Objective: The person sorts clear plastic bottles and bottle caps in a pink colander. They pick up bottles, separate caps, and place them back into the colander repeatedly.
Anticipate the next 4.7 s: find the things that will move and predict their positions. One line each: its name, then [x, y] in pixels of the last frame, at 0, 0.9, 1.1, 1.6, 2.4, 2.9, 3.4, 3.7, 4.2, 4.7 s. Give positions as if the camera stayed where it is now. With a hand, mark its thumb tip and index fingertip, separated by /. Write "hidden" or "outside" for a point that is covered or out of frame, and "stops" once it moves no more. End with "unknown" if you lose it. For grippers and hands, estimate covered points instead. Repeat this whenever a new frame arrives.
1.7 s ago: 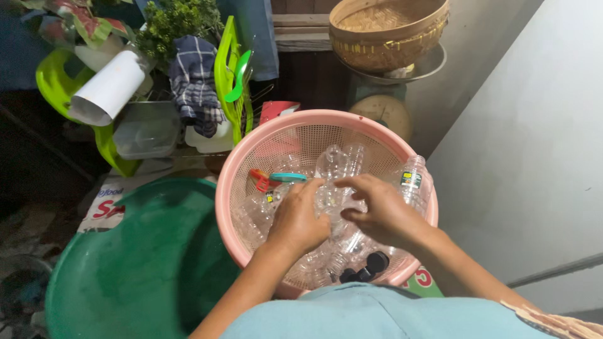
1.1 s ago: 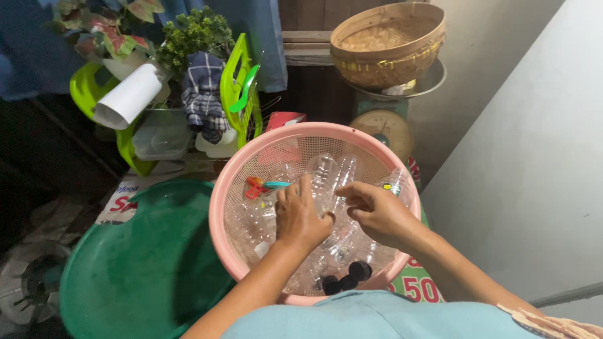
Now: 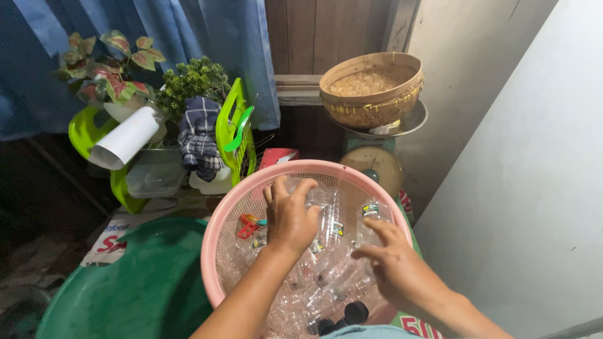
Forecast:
clear plastic bottle: [311, 198] [336, 186] [337, 180] [351, 162] [346, 178] [344, 178] [341, 179] [338, 182] [336, 184] [321, 188]
clear plastic bottle: [370, 215] [362, 203] [361, 199] [365, 194] [356, 210] stops
clear plastic bottle: hidden [340, 266] [340, 266] [340, 266] [342, 259] [345, 258] [347, 253] [369, 234] [382, 226] [378, 220]
left hand: [316, 209]/[314, 185] [340, 189]/[337, 158] [346, 184]/[340, 151] [354, 170]/[349, 153] [355, 197]/[345, 171] [358, 195]/[343, 174] [357, 196]/[339, 178] [356, 198]/[335, 177] [350, 197]/[334, 179] [331, 245]/[327, 222]
right hand: [378, 265]/[351, 253] [369, 191]/[369, 186] [368, 196]/[366, 186] [368, 197]/[367, 188] [370, 264]/[341, 231] [360, 285]/[342, 239] [362, 285]/[351, 237] [383, 265]/[370, 213] [383, 247]/[380, 195] [372, 243]/[376, 199]

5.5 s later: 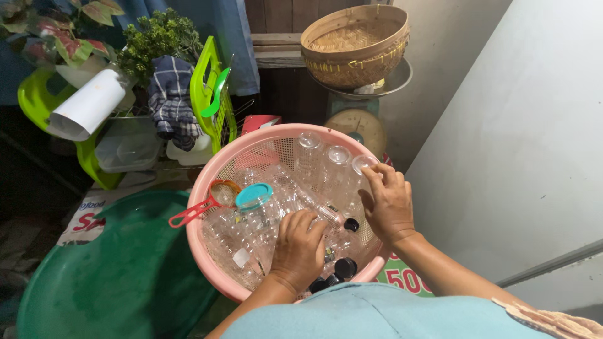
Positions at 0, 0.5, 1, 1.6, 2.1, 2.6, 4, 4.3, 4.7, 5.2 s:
clear plastic bottle: [359, 175] [355, 173] [356, 175] [359, 173] [357, 173] [356, 162] stops
clear plastic bottle: hidden hidden [337, 244] [351, 248] [336, 214] [348, 198] [354, 193] [355, 194] stops
left hand: [319, 240]/[323, 224] [319, 241]/[323, 223] [337, 232]/[341, 215] [354, 272]/[356, 239] [355, 231]/[336, 193] [363, 217]/[344, 166] [352, 220]/[354, 158] [313, 196]/[319, 160] [320, 226]/[323, 218] [296, 180]/[285, 157]
right hand: [361, 194]/[364, 170] [360, 196]/[359, 181] [362, 199]/[361, 184] [364, 201]/[363, 174] [368, 200]/[362, 176] [374, 207]/[364, 175] [348, 207]/[354, 184] [350, 211]/[361, 186] stops

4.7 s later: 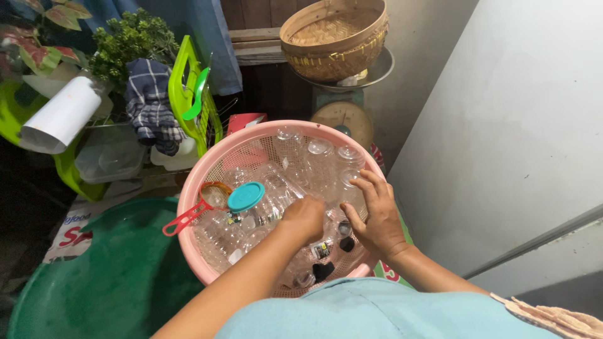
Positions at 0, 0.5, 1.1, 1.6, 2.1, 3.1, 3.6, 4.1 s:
clear plastic bottle: [283, 186] [295, 193] [299, 188] [318, 178] [323, 180] [319, 193] [315, 201] [307, 194]
left hand: [312, 224]/[315, 216] [286, 179]/[273, 156] [289, 178]/[271, 161] [312, 176]/[311, 155] [332, 213]/[329, 181] [328, 236]/[327, 197] [313, 223]/[317, 189] [277, 228]/[281, 212]
right hand: [344, 207]/[353, 181] [345, 207]/[354, 180] [346, 205]/[355, 179] [347, 207]/[355, 181] [347, 204]/[358, 178] [346, 207]/[360, 180] [349, 203]/[362, 179] [349, 195]/[357, 174]

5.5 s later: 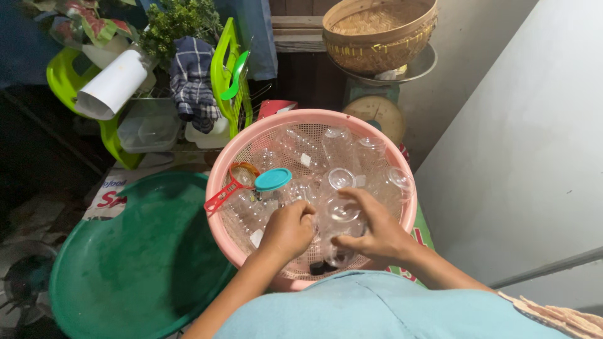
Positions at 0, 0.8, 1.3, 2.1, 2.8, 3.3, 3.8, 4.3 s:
clear plastic bottle: [340, 218] [368, 212] [369, 211] [367, 212] [370, 212] [370, 213] [369, 217] [365, 228]
left hand: [309, 216]/[311, 212] [311, 275]/[302, 235] [305, 271]/[300, 245] [303, 271]/[299, 230] [320, 259]/[303, 218] [334, 242]/[322, 209] [332, 247]/[330, 215] [335, 260]/[333, 225]
right hand: [334, 242]/[338, 189] [353, 233]/[377, 188] [353, 234]/[378, 187] [352, 236]/[377, 189] [352, 234]/[381, 189] [353, 234]/[381, 190] [354, 240]/[376, 200] [352, 252]/[366, 221]

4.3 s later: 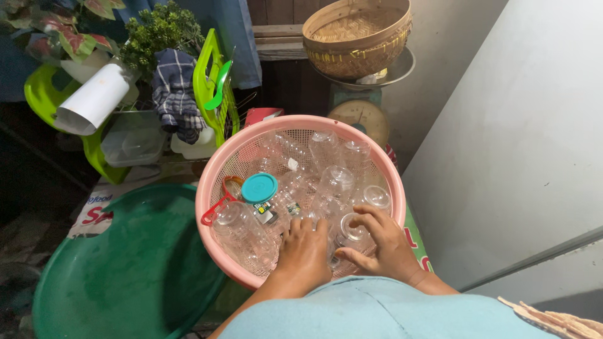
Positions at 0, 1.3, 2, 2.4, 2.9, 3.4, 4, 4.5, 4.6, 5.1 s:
clear plastic bottle: hidden [321, 210] [315, 209] [298, 201] [311, 152] [320, 162] [290, 198] [290, 211] [290, 210] [294, 213]
left hand: [325, 264]/[321, 229] [311, 228]/[316, 213] [295, 213]/[295, 208] [270, 190]/[271, 176] [251, 164]/[248, 155] [276, 200]/[272, 192] [284, 212]/[274, 185] [290, 224]/[287, 201] [290, 224]/[287, 202] [286, 232]/[286, 207]
right hand: [340, 255]/[353, 224] [362, 219]/[367, 211] [363, 212]/[366, 204] [358, 207]/[363, 199] [367, 161]/[366, 155] [332, 162]/[350, 116] [290, 224]/[300, 195] [290, 227]/[296, 201] [292, 228]/[296, 201] [301, 231]/[291, 203]

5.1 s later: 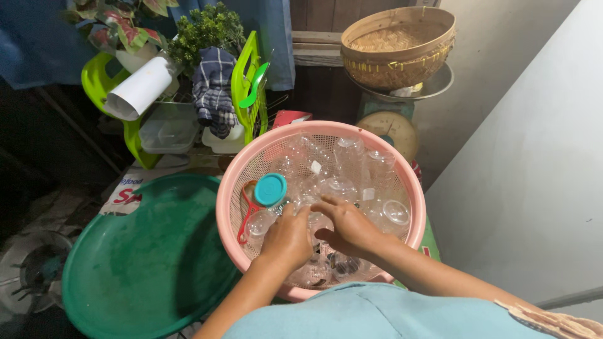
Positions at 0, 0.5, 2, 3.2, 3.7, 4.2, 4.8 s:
clear plastic bottle: [314, 217] [316, 219] [314, 218] [336, 217] [339, 215] [340, 212] [306, 217]
clear plastic bottle: hidden hidden hidden [294, 172] [291, 173] [293, 172] [274, 187]
left hand: [304, 234]/[307, 209] [308, 248]/[305, 233] [310, 223]/[307, 200] [323, 198]/[323, 188] [324, 194]/[330, 180] [318, 194]/[318, 177] [278, 196]/[264, 164]
right hand: [319, 235]/[312, 206] [324, 241]/[314, 226] [345, 211]/[333, 200] [343, 213]/[340, 211] [354, 208]/[353, 207] [350, 205]/[349, 202] [314, 192]/[313, 190]

